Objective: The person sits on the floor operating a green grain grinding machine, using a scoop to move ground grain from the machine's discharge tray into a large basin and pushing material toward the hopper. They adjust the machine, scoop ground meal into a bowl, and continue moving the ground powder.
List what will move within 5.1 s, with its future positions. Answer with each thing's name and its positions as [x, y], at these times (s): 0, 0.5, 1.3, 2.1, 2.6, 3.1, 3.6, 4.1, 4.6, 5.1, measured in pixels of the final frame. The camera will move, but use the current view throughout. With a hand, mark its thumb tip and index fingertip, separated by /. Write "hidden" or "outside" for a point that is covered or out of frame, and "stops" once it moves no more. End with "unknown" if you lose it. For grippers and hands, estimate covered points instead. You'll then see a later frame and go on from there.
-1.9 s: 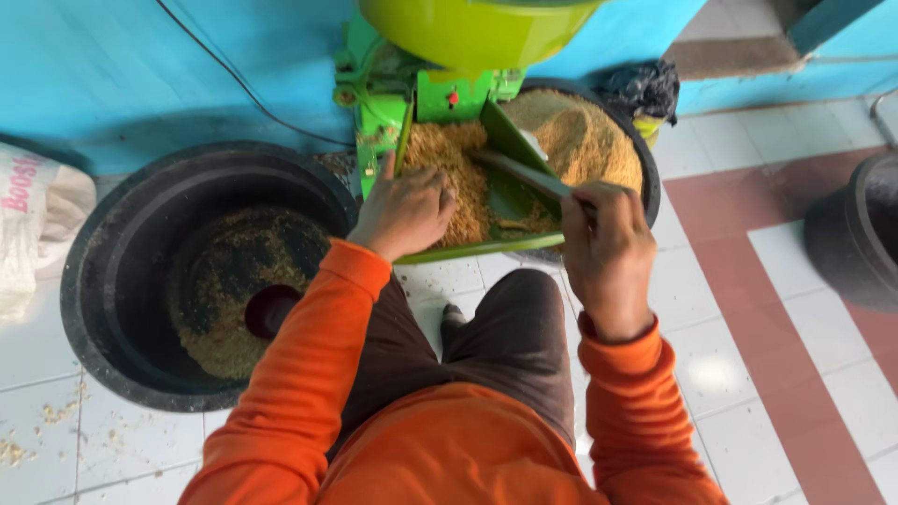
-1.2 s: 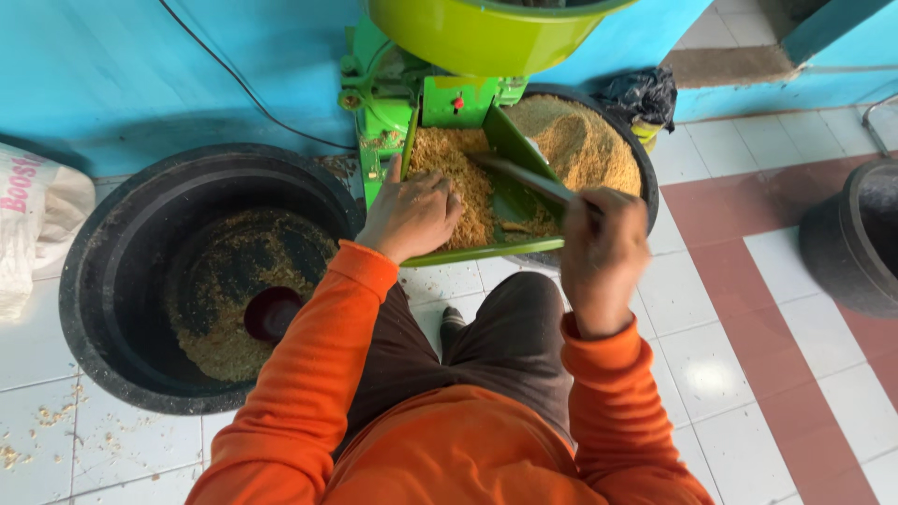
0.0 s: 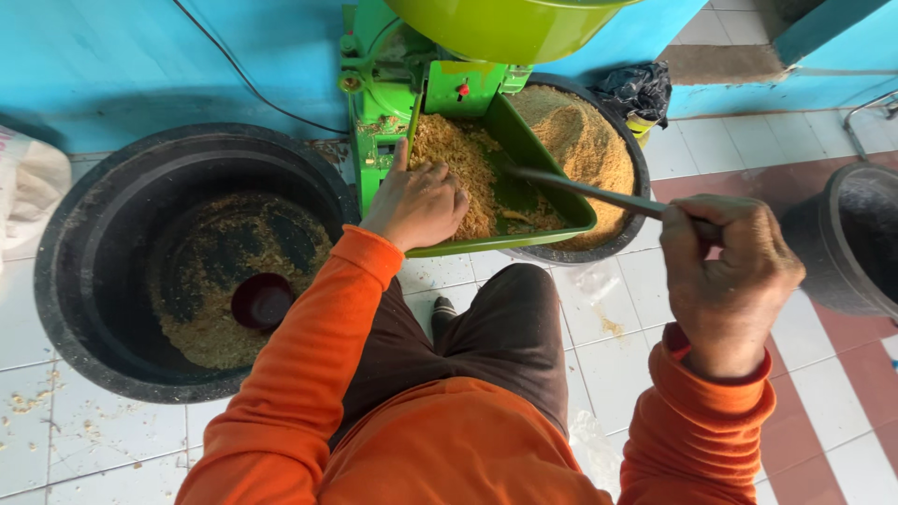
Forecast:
wooden spatula: [615, 199] [511, 163] [593, 217] [502, 163] [616, 214] [500, 161] [576, 177] [636, 178] [558, 177] [515, 154]
right hand: [674, 213]/[683, 220] [521, 186]/[525, 178] [641, 241]/[652, 232] [514, 190]/[519, 182] [688, 236]/[699, 236] [522, 196]/[528, 186] [629, 192]/[637, 187] [718, 151]/[735, 145] [613, 199]/[619, 189] [545, 180]/[544, 171]

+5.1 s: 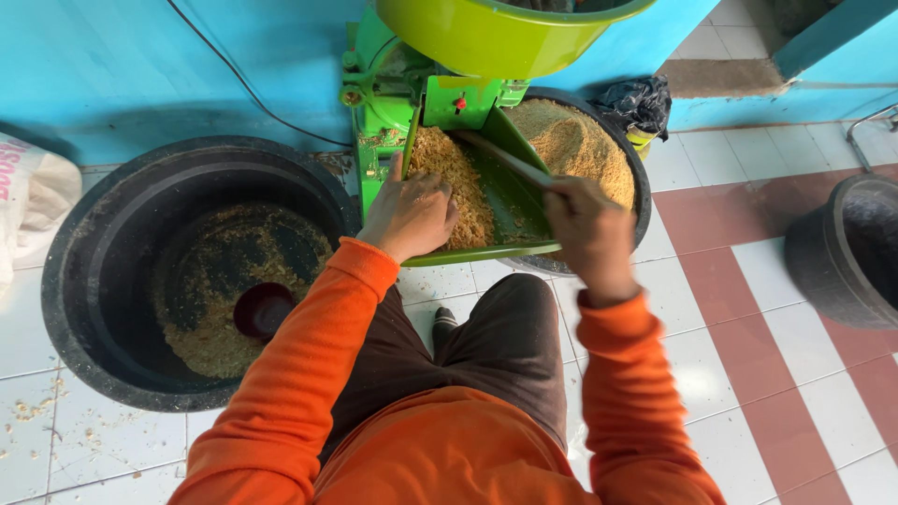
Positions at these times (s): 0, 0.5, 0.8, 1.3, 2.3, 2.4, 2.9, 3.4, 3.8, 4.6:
wooden spatula: [522, 167] [533, 203] [502, 177] [507, 180] [489, 191] [478, 178] [520, 183] [521, 175] [490, 170] [538, 206]
right hand: [552, 193]/[551, 184] [564, 234]/[569, 225] [514, 200]/[519, 191] [522, 206]/[529, 198] [511, 217]/[517, 210] [494, 220]/[497, 213] [553, 221]/[553, 211] [561, 209]/[559, 198] [508, 202]/[505, 189] [575, 234]/[573, 216]

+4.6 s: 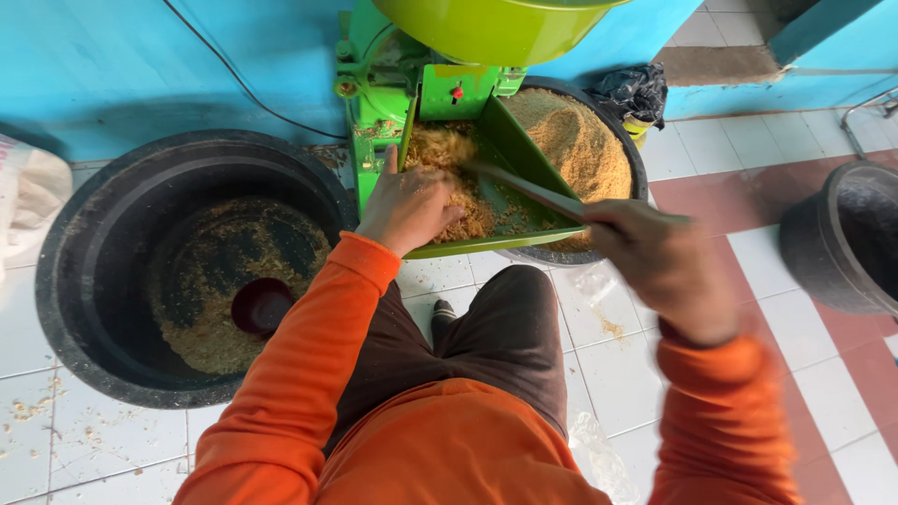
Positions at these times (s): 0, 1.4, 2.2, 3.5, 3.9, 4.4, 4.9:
wooden spatula: [544, 196] [555, 169] [563, 205] [549, 195] stops
left hand: [463, 209]/[452, 185] [437, 152]/[436, 151] [447, 72]/[443, 57] [448, 60]/[443, 54] [448, 59]/[444, 53] stops
right hand: [585, 224]/[583, 206] [580, 198]/[591, 191] [652, 235]/[654, 223] [463, 82]/[459, 92] [456, 81]/[468, 84] [490, 65]/[504, 55] [465, 92]/[479, 96]

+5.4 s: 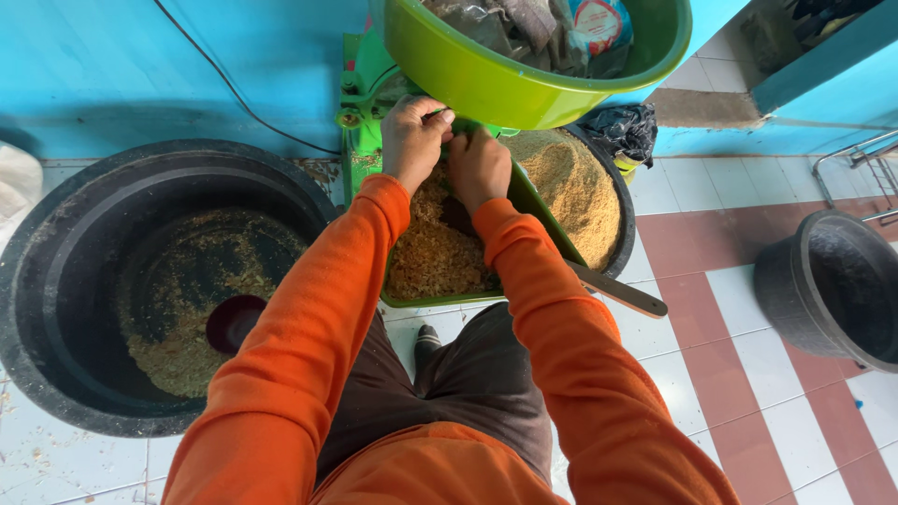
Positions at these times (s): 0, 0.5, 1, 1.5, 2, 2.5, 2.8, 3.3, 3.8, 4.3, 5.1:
wooden spatula: [550, 258] [550, 258] [550, 258] [550, 258] [550, 258] [530, 260] [505, 239] [500, 227] [505, 221] [507, 244] [654, 273]
left hand: [453, 106]/[448, 99] [453, 108]/[449, 103] [448, 110]/[443, 105] [447, 108]/[443, 104] [442, 117]/[433, 95] [454, 266]/[434, 257] [461, 273]/[432, 252] [463, 268]/[441, 247] [450, 269]/[442, 250] [445, 265]/[439, 249] [440, 264]/[460, 253]
right hand: [459, 126]/[468, 135] [462, 145]/[477, 144] [458, 139]/[469, 140] [458, 129]/[459, 144] [484, 162]/[491, 166] [590, 305]/[584, 278] [550, 286]/[549, 267] [512, 265]/[517, 254] [522, 258]/[525, 248] [538, 286]/[540, 274] [717, 298]/[768, 308]

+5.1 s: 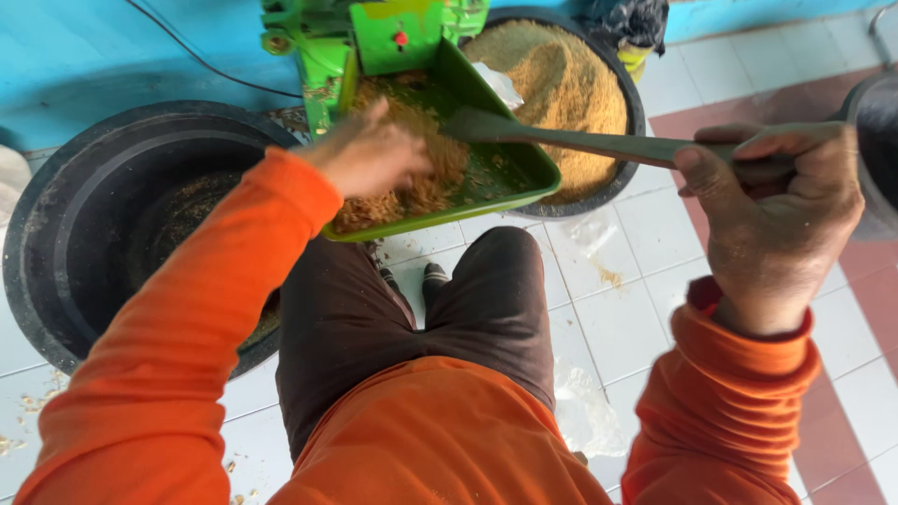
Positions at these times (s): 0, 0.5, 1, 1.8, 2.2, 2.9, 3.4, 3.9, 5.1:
wooden spatula: [617, 146] [592, 159] [649, 155] [501, 100] [536, 108] [500, 95] [558, 161] [505, 162] [515, 158]
left hand: [401, 186]/[424, 171] [411, 103]/[433, 91] [569, 219]/[584, 144] [550, 202]/[554, 172] [552, 204]/[553, 176] [545, 204]/[553, 173] [548, 212]/[563, 161] [588, 133]/[597, 89] [540, 98]/[551, 93]
right hand: [684, 157]/[746, 157] [653, 209]/[692, 213] [707, 194]/[721, 200] [522, 88]/[525, 88] [573, 95]/[579, 95] [531, 83]/[538, 82] [595, 163]/[605, 167] [527, 175]/[519, 153] [527, 158]/[524, 146]

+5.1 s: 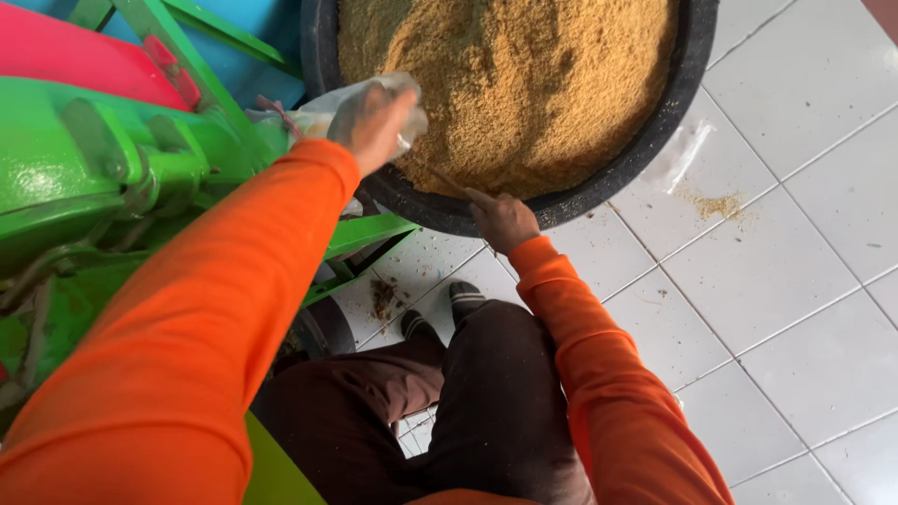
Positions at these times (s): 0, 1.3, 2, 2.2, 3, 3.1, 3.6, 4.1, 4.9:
wooden spatula: [452, 185] [477, 135] [461, 120] [421, 127] hidden hidden hidden [473, 100] [420, 115]
clear plastic bag sleeve: [358, 119] [368, 118] [354, 115] [355, 114] [341, 109] [340, 104] [351, 114] [356, 116] [357, 119]
left hand: [417, 116]/[432, 95] [417, 112]/[416, 111] [387, 103]/[399, 100] [399, 103]/[407, 97] [382, 121]/[394, 122] [382, 123]/[392, 126] [394, 112]/[403, 110] [398, 92]/[396, 87] [395, 99]/[401, 92]
right hand: [458, 199]/[451, 172] [522, 147]/[523, 142] [496, 110]/[509, 108] [444, 113]/[451, 118] [294, 94]/[307, 98] [284, 97]/[297, 100] [321, 113]/[328, 122] [531, 77]/[525, 84] [422, 101]/[427, 102]

